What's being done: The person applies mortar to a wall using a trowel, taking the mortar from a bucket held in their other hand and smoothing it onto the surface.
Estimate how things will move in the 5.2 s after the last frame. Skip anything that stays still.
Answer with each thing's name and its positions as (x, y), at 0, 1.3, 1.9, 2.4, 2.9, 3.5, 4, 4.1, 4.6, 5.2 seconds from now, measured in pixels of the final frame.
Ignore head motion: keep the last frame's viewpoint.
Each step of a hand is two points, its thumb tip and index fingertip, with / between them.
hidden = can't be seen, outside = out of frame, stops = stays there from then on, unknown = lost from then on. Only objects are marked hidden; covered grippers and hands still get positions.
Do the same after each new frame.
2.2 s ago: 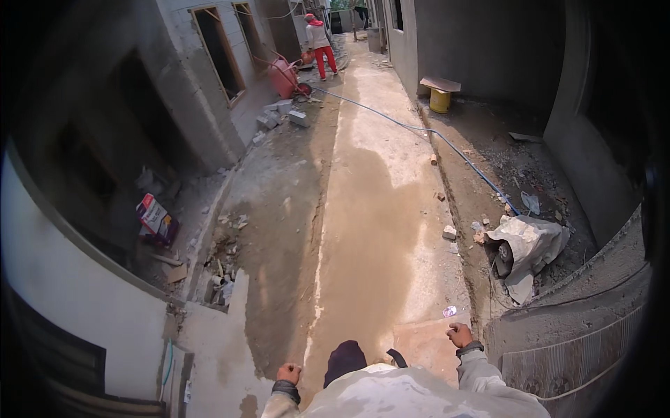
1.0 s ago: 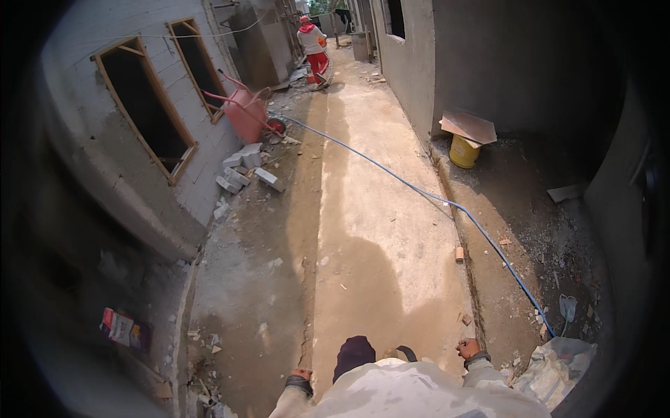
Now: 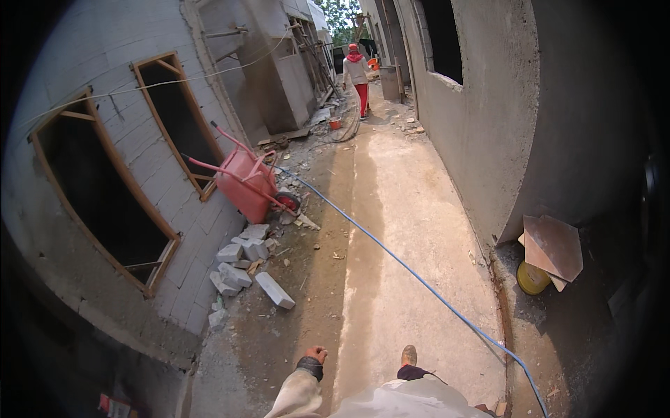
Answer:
left hand: (329, 352)/(326, 351) (323, 228)/(319, 232) (334, 222)/(333, 228) (305, 161)/(305, 163) (313, 180)/(314, 183) (282, 165)/(282, 167) (255, 149)/(255, 149) (255, 151)/(255, 153) (254, 134)/(258, 137) (274, 147)/(273, 150)
right hand: (466, 409)/(470, 406) (416, 212)/(417, 214) (372, 152)/(372, 152) (381, 158)/(381, 160) (344, 131)/(346, 133) (319, 133)/(321, 133) (305, 134)/(306, 135) (296, 133)/(298, 134) (255, 126)/(255, 127) (287, 150)/(290, 149)

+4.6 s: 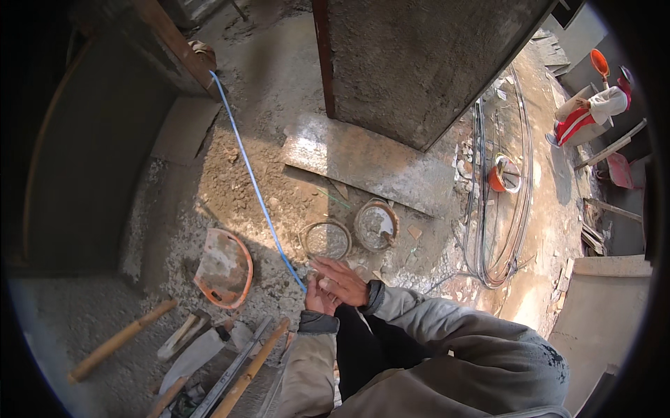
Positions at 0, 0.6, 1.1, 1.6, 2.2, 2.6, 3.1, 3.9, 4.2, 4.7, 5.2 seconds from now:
steel trowel with wooden handle: hidden (394, 243) (394, 233) (384, 249) (392, 237) (389, 232) (397, 234) (391, 236) (383, 219) (395, 237) (393, 252)
left hand: (309, 277)/(321, 268) (361, 229)/(352, 227) (362, 230)/(354, 232) (366, 234)/(362, 237) (366, 237)/(364, 246) (365, 234)/(364, 242) (366, 235)/(366, 244) (368, 235)/(365, 242) (367, 235)/(366, 242) (370, 233)/(369, 238) (370, 242)/(369, 250)
right hand: (328, 283)/(322, 259) (394, 251)/(399, 244) (403, 246)/(403, 239) (384, 248)/(379, 249) (411, 252)/(404, 241) (399, 244)/(399, 238) (404, 253)/(407, 252) (393, 243)/(395, 241) (402, 228)/(399, 222) (406, 257)/(406, 250) (397, 252)/(399, 254)

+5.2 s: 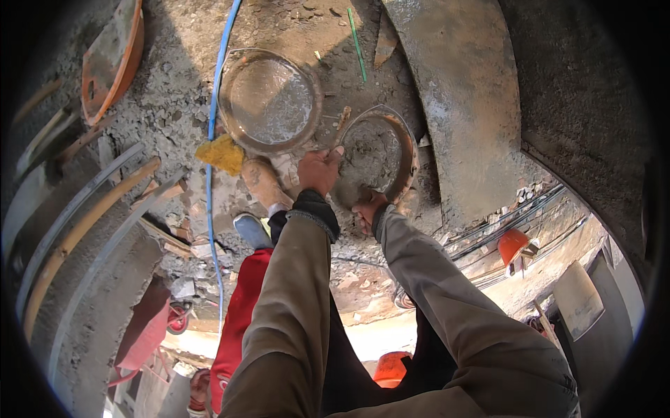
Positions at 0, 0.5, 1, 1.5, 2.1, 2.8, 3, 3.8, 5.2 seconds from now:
mortar bucket with wire handle: (374, 159) (367, 165) (380, 161) (352, 167) (348, 164) (363, 171) (352, 171) (373, 173) (433, 207)
steel trowel with wooden handle: (356, 194) (378, 167) (366, 193) (378, 224) (504, 223) (386, 222) (408, 258) (376, 201) (438, 208)
left hand: (339, 152)/(329, 160) (326, 166)/(324, 176) (339, 169)/(338, 169) (295, 181)/(298, 177) (315, 166)/(313, 170) (316, 183)/(319, 189) (313, 188)/(309, 191) (342, 198)/(342, 191) (394, 244)/(392, 229)
right hand: (361, 201)/(361, 205) (392, 209)/(387, 207) (368, 207)/(378, 188) (388, 249)/(394, 230) (512, 250)/(516, 231) (395, 239)/(400, 218) (439, 280)/(438, 263) (383, 215)/(392, 199) (455, 252)/(461, 231)

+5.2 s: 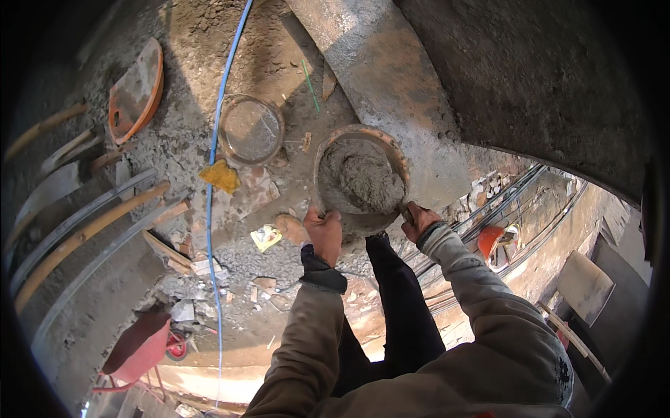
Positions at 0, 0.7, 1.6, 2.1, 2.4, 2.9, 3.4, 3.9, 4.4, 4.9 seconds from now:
mortar bucket with wire handle: (361, 179) (308, 203) (342, 176) (311, 193) (334, 191) (310, 176) (282, 178) (351, 154) (308, 141) (283, 171)
steel trowel with wooden handle: (379, 190) (484, 84) (355, 191) (468, 61) (372, 175) (326, 177) (373, 129) (371, 141) (327, 146) outside
left hand: (336, 211)/(332, 198) (290, 236)/(287, 226) (317, 212)/(316, 205) (295, 230)/(288, 218) (314, 225)/(312, 213) (285, 215)/(281, 201) (271, 218)/(263, 206) (329, 192)/(326, 175) (288, 184)/(284, 175) (272, 209)/(265, 198)
right hand: (402, 224)/(405, 208) (483, 126)/(484, 122) (383, 225)/(385, 205) (470, 94)/(473, 92) (416, 204)/(411, 184) (355, 219)/(362, 201) (393, 124)/(389, 120) (400, 177)/(398, 157) (364, 179)/(366, 160) (455, 35)/(459, 35)

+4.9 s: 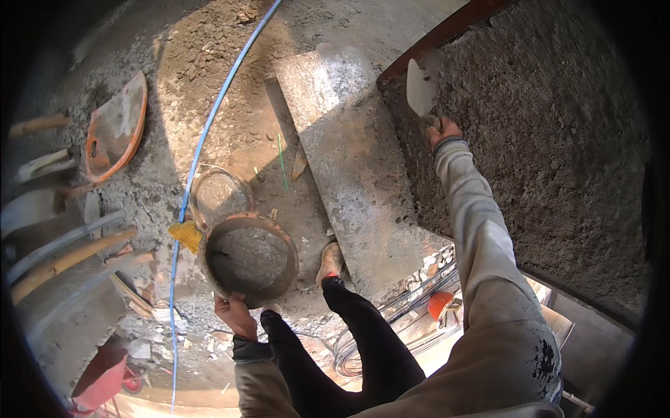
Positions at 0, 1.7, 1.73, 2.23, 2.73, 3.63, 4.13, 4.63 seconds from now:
mortar bucket with wire handle: (249, 259) (312, 241) (316, 242) (277, 258) (253, 286) (291, 271) (278, 263) (249, 272)
steel trowel with wooden handle: (422, 94) (332, 218) (330, 221) (295, 242) (276, 279) (316, 219) (297, 249) (380, 145)
left hand: (238, 294)/(232, 283) (292, 279)/(289, 263) (298, 279)/(296, 263) (263, 298)/(255, 279) (242, 328)/(234, 316) (281, 304)/(267, 278) (264, 301)/(253, 281) (238, 312)/(230, 300)
right hand: (425, 137)/(428, 135) (371, 257)/(366, 236) (361, 258)/(356, 238) (341, 284)/(342, 266) (338, 312)/(327, 291) (358, 263)/(356, 238) (342, 292)/(343, 272) (431, 181)/(425, 179)

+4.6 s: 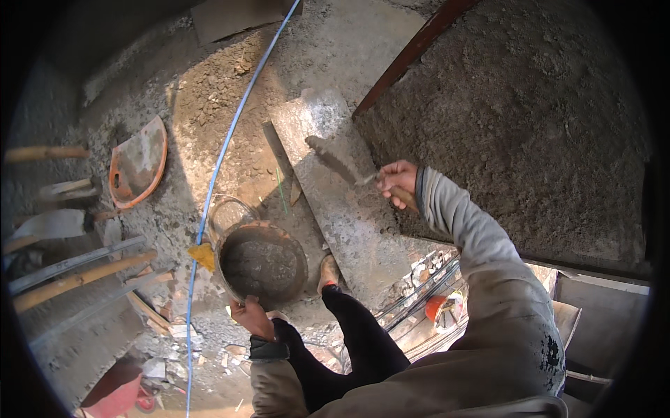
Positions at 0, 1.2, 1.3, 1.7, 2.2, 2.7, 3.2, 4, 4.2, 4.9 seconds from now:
mortar bucket with wire handle: (262, 265) (293, 259) (295, 245) (298, 263) (284, 272) (207, 268) (182, 235) (182, 259) (197, 259) (211, 140)
steel trowel with wooden handle: (343, 167) (297, 264) (305, 243) (340, 242) (349, 240) (284, 240) (227, 235) (501, 28) (294, 221) (310, 105)
left hand: (254, 297)/(247, 287) (276, 305)/(255, 276) (280, 297)/(264, 273) (286, 307)/(275, 294) (271, 310)/(258, 294) (214, 313)/(168, 265) (158, 265)/(143, 232) (155, 298)/(146, 295) (147, 270)/(142, 254) (133, 157)/(132, 74)
right hand: (380, 186)/(378, 186) (338, 306)/(337, 287) (349, 282)/(350, 262) (407, 264)/(397, 259) (412, 255)/(400, 236) (310, 271)/(302, 241) (265, 285)/(276, 265) (546, 87)/(535, 79) (363, 264)/(356, 241) (337, 212)/(354, 180)

